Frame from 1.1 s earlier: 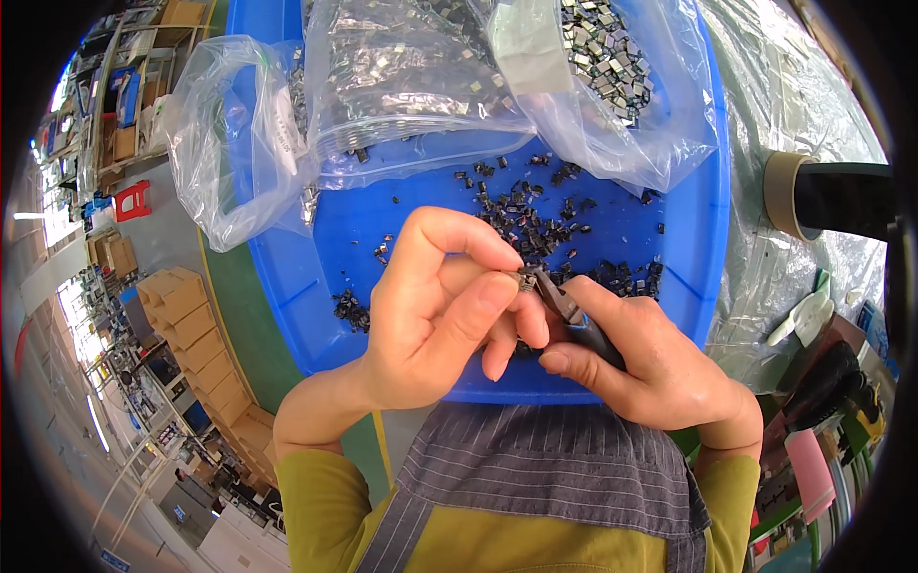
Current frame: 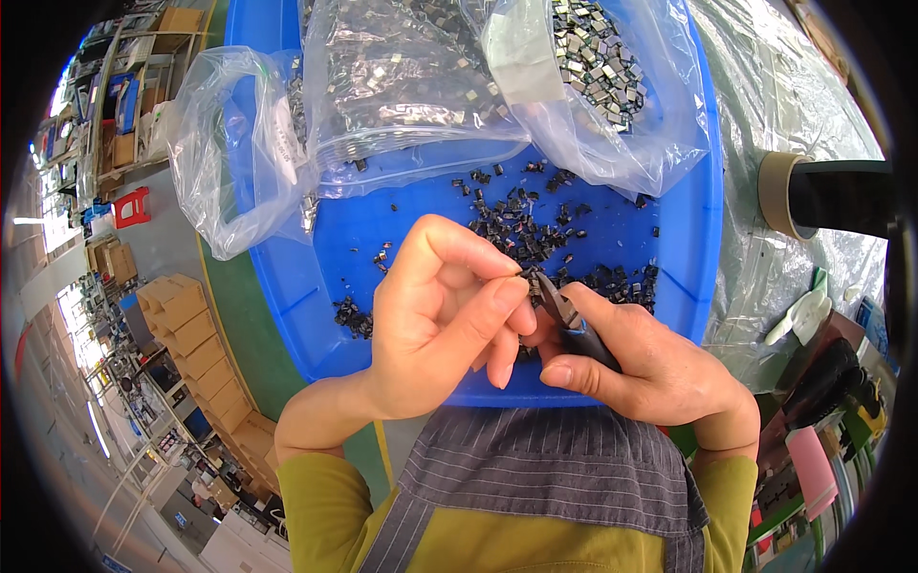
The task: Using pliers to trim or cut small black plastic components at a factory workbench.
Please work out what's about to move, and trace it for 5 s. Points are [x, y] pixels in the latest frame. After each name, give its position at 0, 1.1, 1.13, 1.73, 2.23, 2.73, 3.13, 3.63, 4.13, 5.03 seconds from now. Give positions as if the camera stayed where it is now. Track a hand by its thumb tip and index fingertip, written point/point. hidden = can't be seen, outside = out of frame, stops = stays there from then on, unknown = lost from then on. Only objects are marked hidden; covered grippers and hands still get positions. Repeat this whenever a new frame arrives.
dark-handled cutting pliers: [571, 322] [578, 324] [574, 328] [576, 321] [583, 325] [614, 350] [616, 354] [622, 341] [621, 331] [597, 296]
left hand: [504, 289]/[492, 260] [530, 310]/[518, 285] [525, 313]/[513, 290] [517, 316]/[517, 292] [500, 296]/[502, 288] [268, 193]/[259, 166] [353, 165]/[360, 144] [356, 164]/[358, 146] [382, 159]/[379, 142] [539, 291]/[538, 257]
right hand: [547, 373]/[548, 334] [550, 367]/[555, 343] [550, 366]/[554, 342] [555, 363]/[553, 333] [568, 357]/[573, 297] [584, 368]/[578, 323] [583, 371]/[583, 331] [580, 361]/[586, 313] [582, 349]/[585, 306] [561, 319]/[567, 268]

